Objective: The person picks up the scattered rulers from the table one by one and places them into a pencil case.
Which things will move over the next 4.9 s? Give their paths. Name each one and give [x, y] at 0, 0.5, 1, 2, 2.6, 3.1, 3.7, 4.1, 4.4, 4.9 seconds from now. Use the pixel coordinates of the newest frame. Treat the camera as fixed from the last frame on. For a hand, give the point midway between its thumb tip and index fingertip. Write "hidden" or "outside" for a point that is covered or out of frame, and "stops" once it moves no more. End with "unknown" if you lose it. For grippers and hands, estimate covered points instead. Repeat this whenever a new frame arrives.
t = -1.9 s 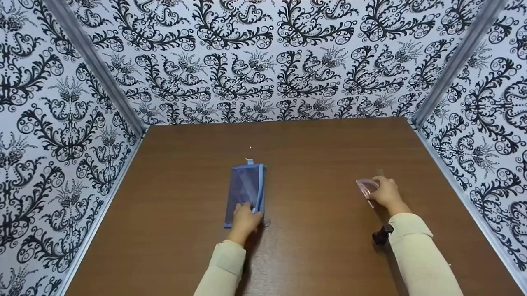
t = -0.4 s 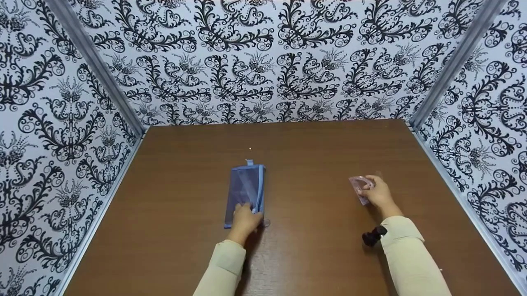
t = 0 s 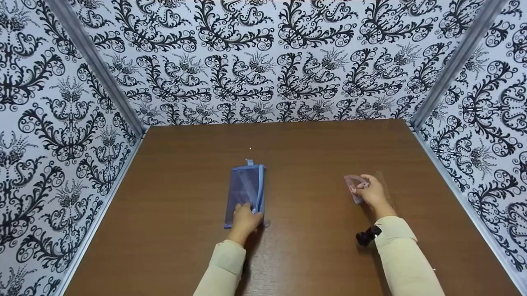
pink transparent protractor: [354, 186] [347, 186] [334, 184] [314, 183] [304, 184] [298, 186] [290, 187] [283, 189] [278, 191] [274, 193]
right hand: [359, 187] [353, 186] [340, 185] [318, 183] [310, 185] [303, 186] [294, 188] [287, 189] [283, 192] [278, 193]

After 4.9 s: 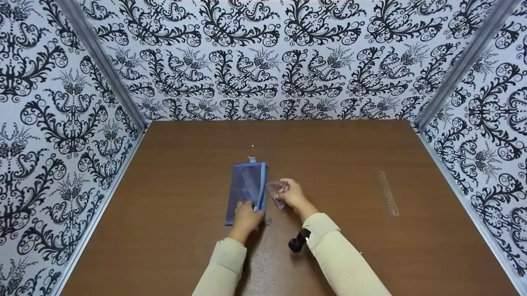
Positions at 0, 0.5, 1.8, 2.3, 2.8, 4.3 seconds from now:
pink transparent protractor: [276, 192] [273, 196] [267, 198] stops
right hand: [280, 191] [275, 194] [267, 196] stops

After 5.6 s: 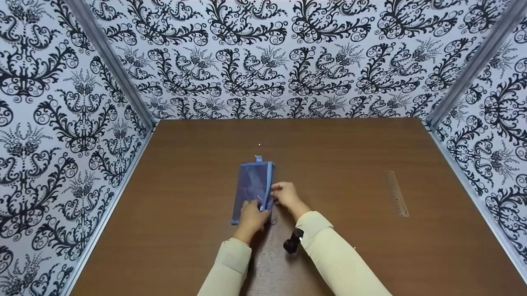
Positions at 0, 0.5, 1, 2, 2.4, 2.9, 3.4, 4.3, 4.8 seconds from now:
right hand: [272, 193] [273, 192] [273, 191] [275, 189] [280, 188] [286, 190] [291, 192] [305, 187] [318, 184]

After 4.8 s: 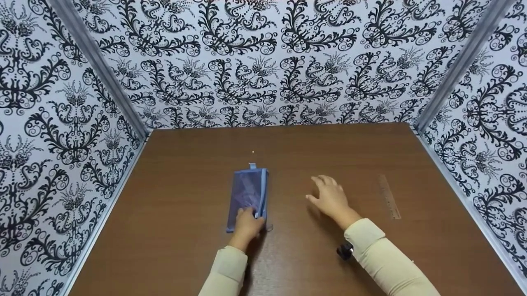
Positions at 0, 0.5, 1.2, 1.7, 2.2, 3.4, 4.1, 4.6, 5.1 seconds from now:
right hand: [311, 189] [327, 185] [345, 183] [355, 183] [363, 184] unknown

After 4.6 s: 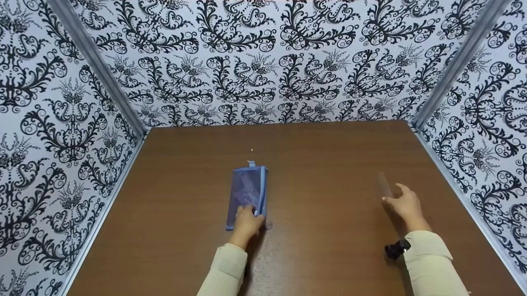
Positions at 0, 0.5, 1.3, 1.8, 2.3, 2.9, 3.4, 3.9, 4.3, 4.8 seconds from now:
clear straight ruler: [388, 192] [388, 192] [387, 192] [387, 192] [388, 192] [390, 192] [390, 192] [390, 189] [384, 185] [369, 182]
right hand: [393, 194] [394, 196] [394, 201] [394, 202] [393, 204] [395, 203] [395, 203] [392, 198] [385, 194] [371, 191]

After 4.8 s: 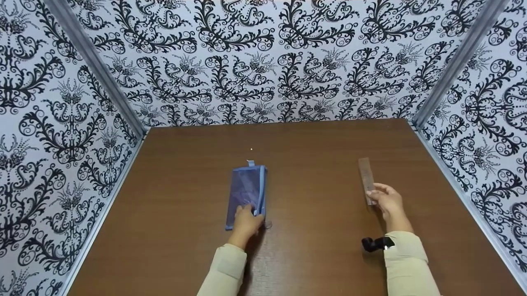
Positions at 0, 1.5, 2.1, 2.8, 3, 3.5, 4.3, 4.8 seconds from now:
clear straight ruler: [368, 182] [333, 180] [321, 180] [306, 184] [300, 187] [292, 191] [281, 194] [278, 195]
right hand: [371, 190] [337, 189] [327, 190] [313, 195] [308, 196] [299, 199] [288, 203] [284, 204]

